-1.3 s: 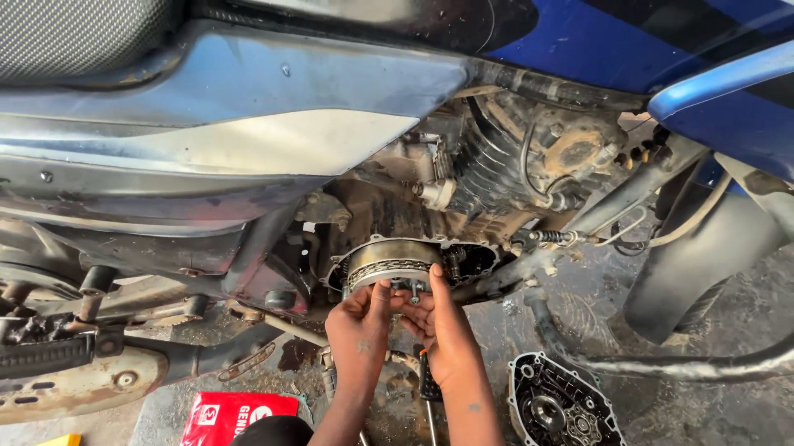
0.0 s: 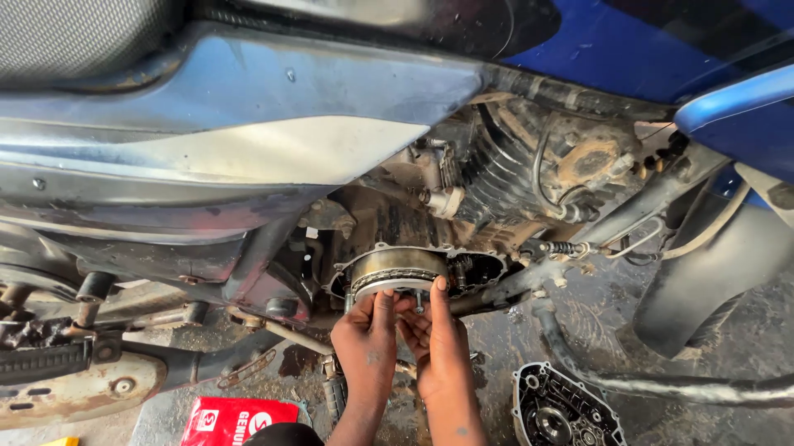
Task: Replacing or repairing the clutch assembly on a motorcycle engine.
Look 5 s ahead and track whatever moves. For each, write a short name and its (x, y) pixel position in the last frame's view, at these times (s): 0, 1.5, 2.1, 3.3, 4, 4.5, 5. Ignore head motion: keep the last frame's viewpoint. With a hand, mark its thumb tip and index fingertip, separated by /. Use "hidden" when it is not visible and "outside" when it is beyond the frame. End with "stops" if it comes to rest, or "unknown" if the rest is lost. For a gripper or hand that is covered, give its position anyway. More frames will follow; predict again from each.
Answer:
left hand: (387, 292)/(398, 294) (384, 287)/(401, 300) (385, 287)/(401, 300) (385, 282)/(399, 295) (397, 309)/(387, 307) (375, 303)/(349, 279) (377, 299)/(349, 286)
right hand: (442, 285)/(416, 295) (439, 279)/(414, 297) (440, 277)/(415, 295) (425, 290)/(407, 298) (417, 300)/(403, 305) stops

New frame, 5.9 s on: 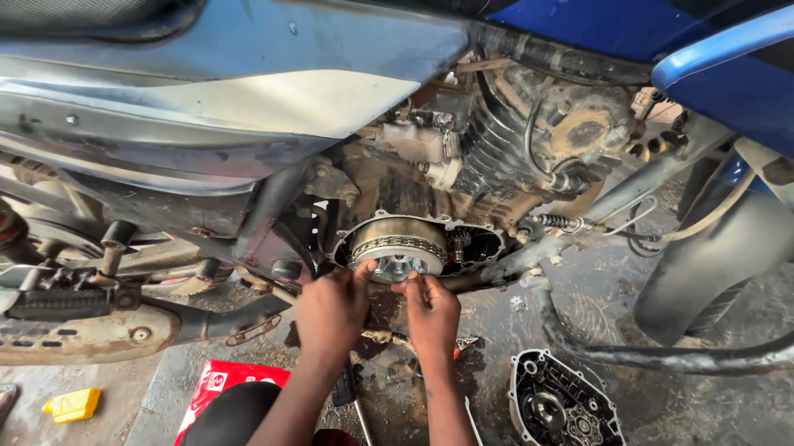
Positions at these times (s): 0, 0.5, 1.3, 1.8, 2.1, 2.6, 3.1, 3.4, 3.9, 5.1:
left hand: (374, 266)/(363, 286) (388, 265)/(387, 276) (385, 265)/(387, 280) (386, 259)/(389, 268) (387, 257)/(390, 275) (394, 255)/(390, 274) (396, 254)/(390, 278) (390, 247)/(398, 269) (392, 244)/(395, 256) (393, 251)/(399, 255)
right hand: (413, 276)/(400, 288) (417, 275)/(399, 286) (438, 263)/(418, 280) (439, 262)/(417, 273) (441, 254)/(421, 275) (445, 260)/(423, 274) (456, 252)/(423, 277) (454, 250)/(420, 279) (460, 255)/(425, 279) (461, 251)/(425, 275)

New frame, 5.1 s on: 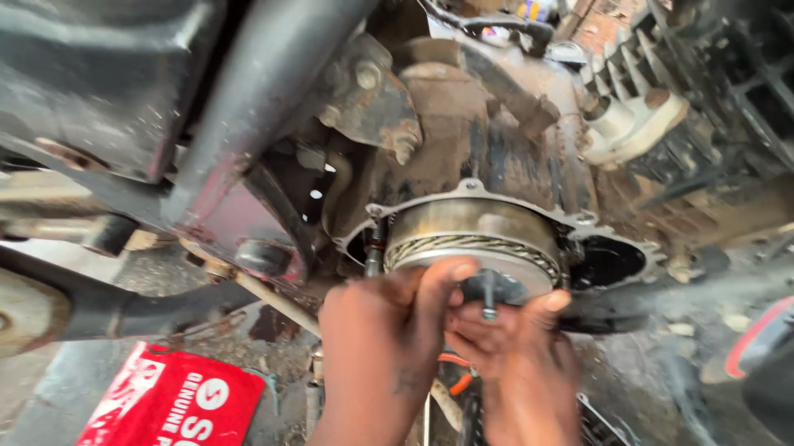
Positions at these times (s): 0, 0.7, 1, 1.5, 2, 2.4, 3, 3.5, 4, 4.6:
round silver clutch hub with plate stack: (475, 269) (464, 266) (454, 266) (473, 274) (489, 272) (492, 277) (490, 275) (494, 274) (497, 273) (477, 265)
left hand: (455, 265)/(458, 271) (457, 259)/(450, 283) (425, 270)/(438, 297) (464, 276)/(451, 296) (474, 299)/(436, 329) (467, 316)/(424, 307) (432, 296)/(387, 270) (426, 289)/(392, 270) (441, 290)/(391, 278) (410, 275)/(379, 247)
right hand: (565, 285)/(478, 306) (548, 293)/(474, 311) (542, 292)/(467, 315) (547, 309)/(488, 333) (494, 326)/(478, 342) (489, 320)/(473, 323) (490, 318)/(467, 331) (495, 317)/(473, 328) (498, 311)/(475, 324) (492, 304)/(467, 310)

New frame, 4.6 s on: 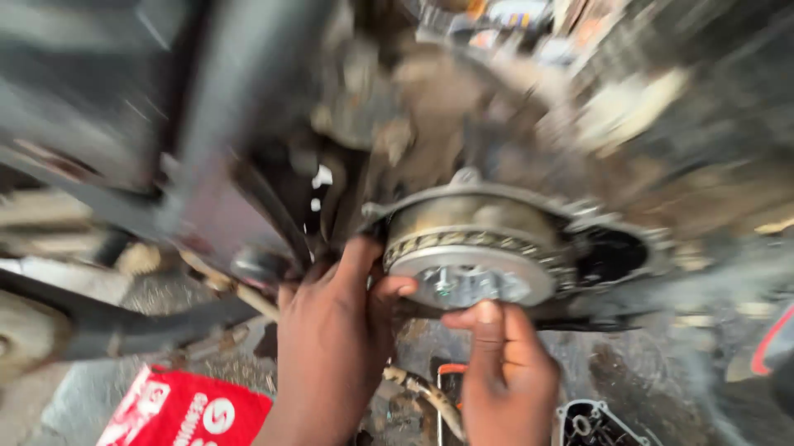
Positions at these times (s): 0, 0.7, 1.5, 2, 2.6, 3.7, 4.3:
round silver clutch hub with plate stack: (471, 269) (470, 275) (489, 286) (496, 285) (498, 289) (476, 296) (482, 298)
left hand: (408, 279)/(379, 254) (472, 269)/(379, 269) (495, 257)/(453, 282) (488, 252)/(476, 291) (468, 248)/(485, 297) (461, 260)/(462, 300) (482, 266)/(474, 290)
right hand: (488, 306)/(465, 315) (479, 316)/(462, 321) (510, 326)/(495, 351) (519, 328)/(501, 352) (518, 329)/(504, 357) (497, 324)/(478, 351) (493, 333)/(475, 353)

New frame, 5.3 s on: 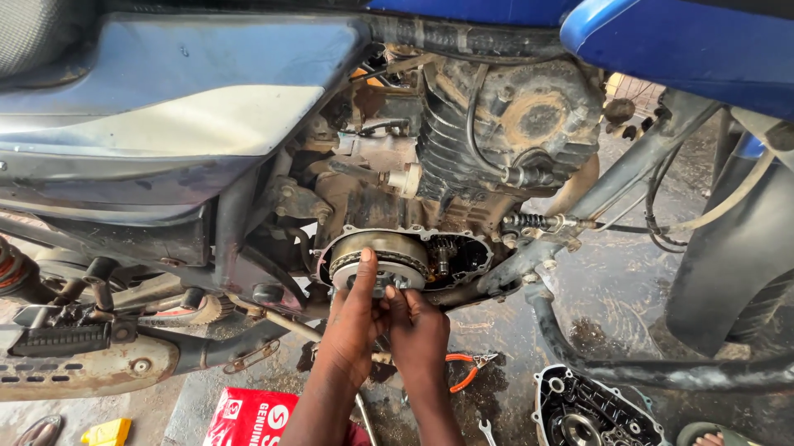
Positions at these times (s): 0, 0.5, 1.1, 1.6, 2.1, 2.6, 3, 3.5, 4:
left hand: (364, 257)/(382, 273) (376, 250)/(387, 275) (380, 247)/(383, 273) (378, 248)/(387, 262) (384, 251)/(396, 277) (381, 249)/(389, 265) stops
right hand: (390, 289)/(387, 303) (392, 287)/(390, 306) (393, 282)/(390, 299) (394, 284)/(392, 301) (398, 287)/(398, 304) (400, 285)/(395, 297) (398, 282)/(396, 296) (397, 280)/(392, 295) (396, 275)/(392, 287)

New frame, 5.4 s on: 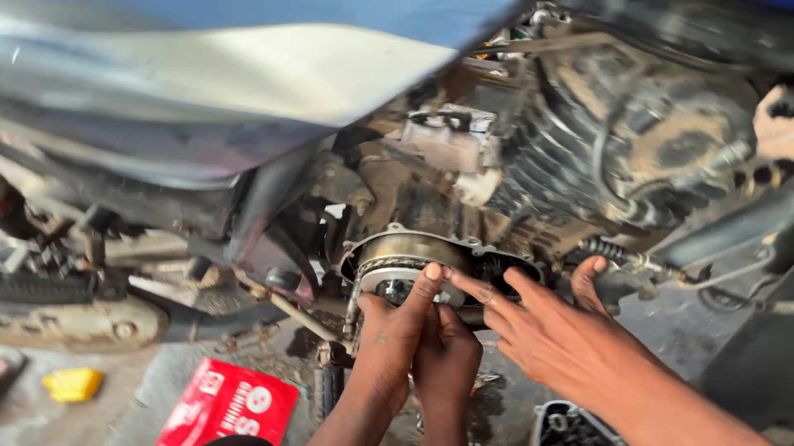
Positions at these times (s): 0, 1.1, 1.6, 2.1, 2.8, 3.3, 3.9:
round silver clutch hub with plate stack: (407, 280) (487, 276) (509, 274) (423, 286) (407, 267) (425, 259) (432, 263)
left hand: (430, 271)/(407, 291) (383, 328)/(388, 308) (421, 326)/(416, 309) (359, 329)/(370, 335) (385, 287)/(380, 303) (420, 268)/(398, 297) (420, 263)/(409, 286)
right hand: (427, 307)/(423, 321) (489, 305)/(482, 314) (507, 297)/(504, 312) (466, 300)/(456, 314) (435, 292)/(425, 299) (436, 284)/(433, 295) (445, 282)/(440, 298)

